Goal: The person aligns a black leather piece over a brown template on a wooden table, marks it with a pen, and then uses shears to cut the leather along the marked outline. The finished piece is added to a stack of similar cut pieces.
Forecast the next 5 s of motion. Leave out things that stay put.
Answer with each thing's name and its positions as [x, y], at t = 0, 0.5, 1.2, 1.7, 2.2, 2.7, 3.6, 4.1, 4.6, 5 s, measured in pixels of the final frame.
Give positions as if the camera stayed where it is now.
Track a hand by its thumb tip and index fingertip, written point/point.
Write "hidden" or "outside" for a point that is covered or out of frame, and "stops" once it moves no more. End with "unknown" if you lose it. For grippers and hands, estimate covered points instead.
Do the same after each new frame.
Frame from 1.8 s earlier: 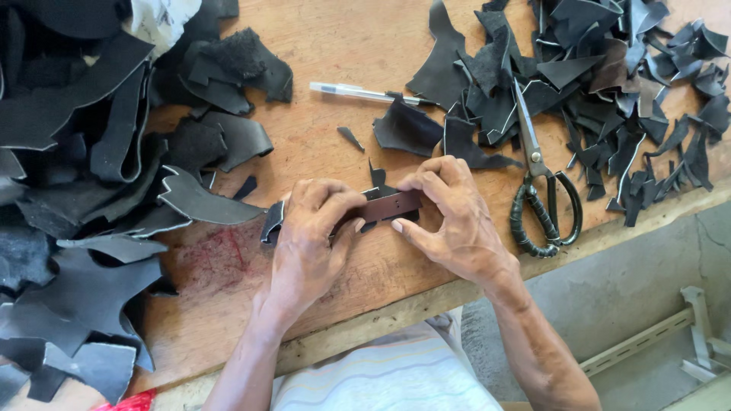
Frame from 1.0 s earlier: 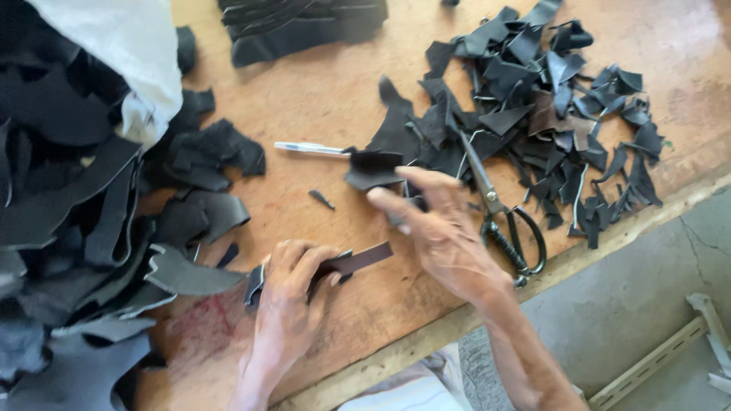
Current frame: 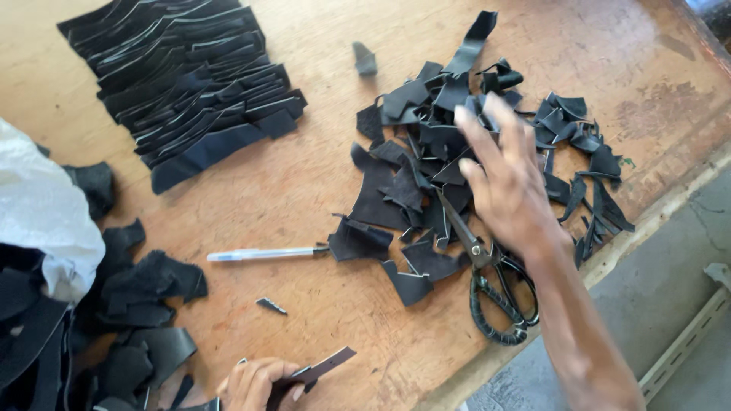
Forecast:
brown strip template: [302, 378] [299, 383] [309, 369] hidden hidden hidden [306, 349] [300, 351] [304, 353] [307, 354]
small rounded black leather piece: hidden hidden hidden hidden hidden hidden hidden [132, 179] [244, 275] [302, 261]
left hand: [303, 380]/[292, 367] [300, 381]/[284, 370] [302, 381]/[291, 362] [317, 392]/[306, 354] [329, 402]/[321, 362] [318, 406]/[306, 363] [320, 396]/[309, 359] stops
right hand: [463, 166]/[450, 130] [463, 224]/[461, 205] [424, 276]/[428, 237] [343, 365]/[326, 360] [214, 358]/[174, 330] [187, 287]/[184, 281] [153, 224]/[123, 199] [167, 203]/[114, 172] [257, 258]/[255, 250] [319, 263]/[317, 240]

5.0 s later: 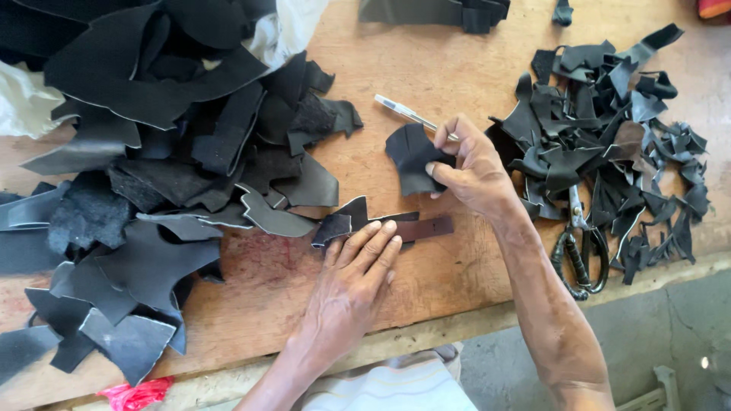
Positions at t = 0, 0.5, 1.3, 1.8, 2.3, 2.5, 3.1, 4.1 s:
small rounded black leather piece: [418, 160] [428, 157] [427, 152] [437, 152] [435, 163] [434, 168] [438, 180] [385, 161]
jagged black leather strip bundle: [361, 224] [358, 226] [356, 227] [355, 225] [354, 226] [356, 224] [357, 229] [346, 225]
left hand: [389, 273]/[394, 238] [377, 261]/[382, 237] [367, 277]/[377, 240] [368, 273]/[377, 238] [379, 256]/[384, 240] [373, 252]/[387, 218] [376, 248]/[414, 222] [375, 248]/[407, 214]
right hand: [427, 170]/[440, 148] [429, 162]/[426, 142] [407, 242]/[417, 222] [426, 160]/[437, 140] [444, 169]/[444, 152] [445, 174]/[449, 153] [450, 189]/[449, 159] [353, 149]/[371, 119]

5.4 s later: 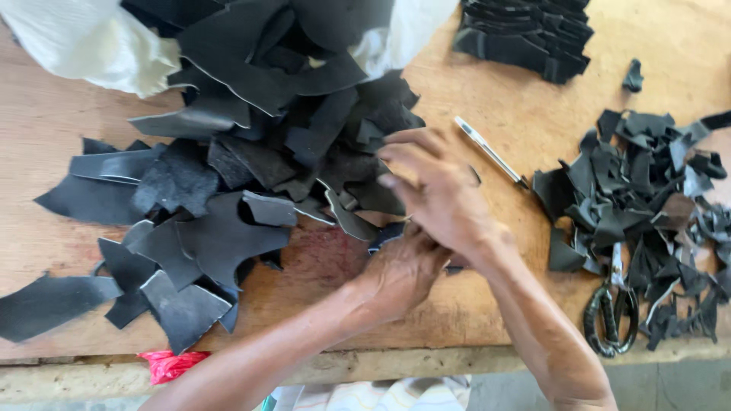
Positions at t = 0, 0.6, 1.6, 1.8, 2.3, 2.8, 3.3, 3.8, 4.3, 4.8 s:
brown strip template: [428, 256] [439, 254] [437, 253] [437, 252] [443, 259] stops
long curved black leather piece: hidden hidden [364, 51] [364, 57] [500, 125] [570, 263] [558, 266] [521, 265] [521, 270] [516, 271]
jagged black leather strip bundle: [394, 237] [403, 236] [402, 234] [402, 233] [409, 242] [417, 253] [421, 252] [418, 249] stops
left hand: [433, 264]/[453, 248] [432, 267]/[451, 250] [425, 271]/[447, 248] [433, 264]/[450, 244] [428, 269]/[451, 243] [437, 270]/[455, 250] [437, 271]/[457, 250] [434, 275]/[454, 257] [444, 282]/[453, 258] [442, 280]/[453, 258]
right hand: [383, 182]/[380, 151] [350, 146]/[316, 103] [361, 105]/[356, 63] [367, 107]/[364, 81] [461, 161]/[530, 81] [551, 279]/[565, 283] [540, 270]/[551, 261] [494, 295]/[518, 267] [506, 283]/[513, 255] [501, 285]/[513, 261]

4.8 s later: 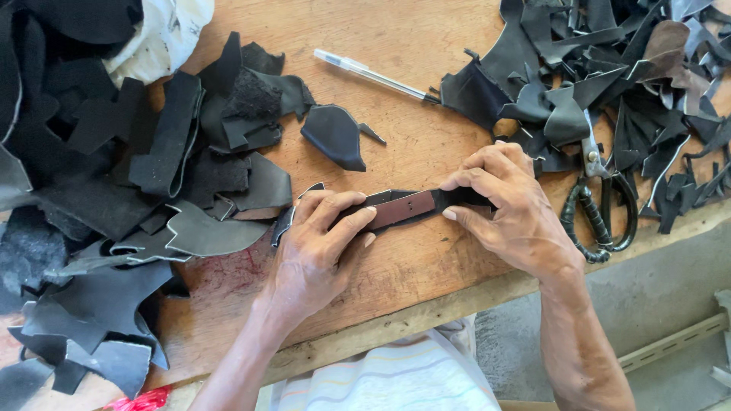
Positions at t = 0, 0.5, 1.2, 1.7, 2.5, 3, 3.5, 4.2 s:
brown strip template: [368, 217] [366, 217] [366, 217] [365, 216] [344, 226] [339, 223] [336, 221] [357, 215]
long curved black leather piece: [459, 196] [456, 199] [458, 201] [458, 198] [438, 201] [433, 201] [422, 203] [418, 205]
jagged black leather strip bundle: [329, 210] [330, 210] [330, 209] [330, 209] [322, 208] [314, 209] [313, 207] [329, 201]
gray notched leather scrap: [212, 231] [212, 231] [212, 231] [212, 231] [199, 228] [170, 211] [167, 212] [79, 246]
left hand: [369, 239]/[370, 212] [370, 242]/[377, 212] [364, 253]/[387, 214] [360, 255]/[387, 213] [290, 246]/[313, 206] [278, 251]/[266, 222] [283, 249]/[273, 220] [345, 282]/[333, 234]
right hand: [447, 218]/[449, 187] [447, 219]/[451, 190] [449, 223]/[453, 191] [435, 235]/[437, 177] [402, 244]/[359, 217] [359, 232]/[350, 212] [345, 236]/[339, 204] [336, 232]/[275, 223]

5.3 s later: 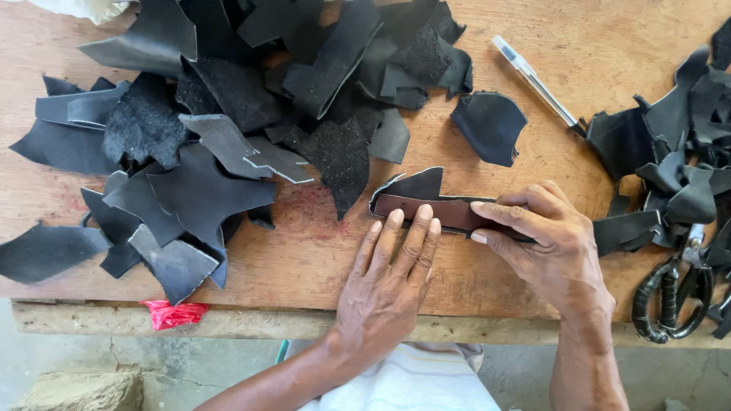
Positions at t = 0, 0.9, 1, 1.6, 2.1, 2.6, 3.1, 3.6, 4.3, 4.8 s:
brown strip template: [448, 213] [456, 218] stops
left hand: [417, 278]/[432, 225] [426, 273]/[434, 224] [426, 276]/[440, 225] [416, 276]/[448, 227] [413, 277]/[451, 231] [448, 274]/[461, 225] [450, 277]/[481, 232] [427, 267]/[460, 227] [429, 273]/[474, 234] [420, 274]/[479, 231]
right hand: [473, 239]/[477, 204] [587, 229]/[591, 200] [583, 240]/[597, 208] [509, 257]/[527, 213] [505, 257]/[524, 214] [504, 251]/[521, 212] [569, 255]/[605, 212] [507, 253]/[532, 219] [505, 250]/[526, 215] [632, 254]/[665, 231]

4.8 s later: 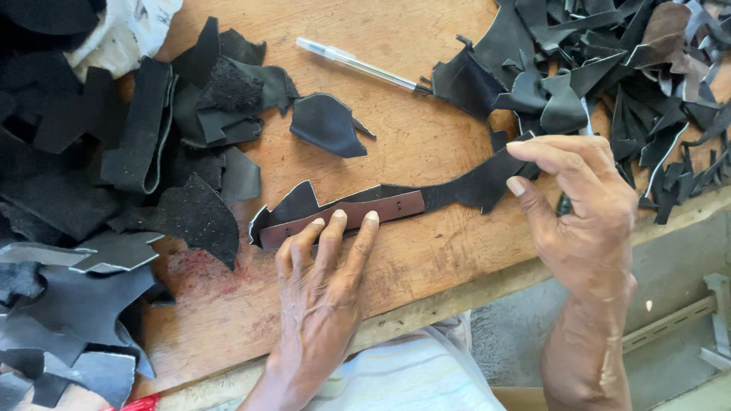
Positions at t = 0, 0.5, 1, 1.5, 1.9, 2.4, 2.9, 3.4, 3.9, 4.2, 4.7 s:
clear ballpoint pen: [364, 66] [364, 66] [364, 66] [364, 66] [367, 42] [488, 185] [462, 206] [469, 200] [464, 212] [453, 215] [393, 222]
long curved black leather piece: [435, 195] [427, 202] [413, 199] stops
left hand: [343, 279]/[371, 219] [341, 280]/[361, 220] [391, 264]/[380, 216] [400, 269]/[383, 213] [396, 266]/[382, 212] [398, 267]/[387, 211] [401, 268]/[393, 210] [401, 269]/[391, 212] [401, 269]/[391, 212] [401, 267]/[391, 212] [401, 280]/[399, 226]
right hand: [510, 184]/[520, 154] [395, 212]/[399, 188] [392, 208]/[393, 186] [405, 135]/[412, 125] [408, 66]/[405, 47] [426, 203]/[432, 192] [413, 210]/[419, 196] [414, 208]/[419, 194] [416, 218]/[416, 203] [410, 219]/[411, 204] [338, 236]/[335, 222]

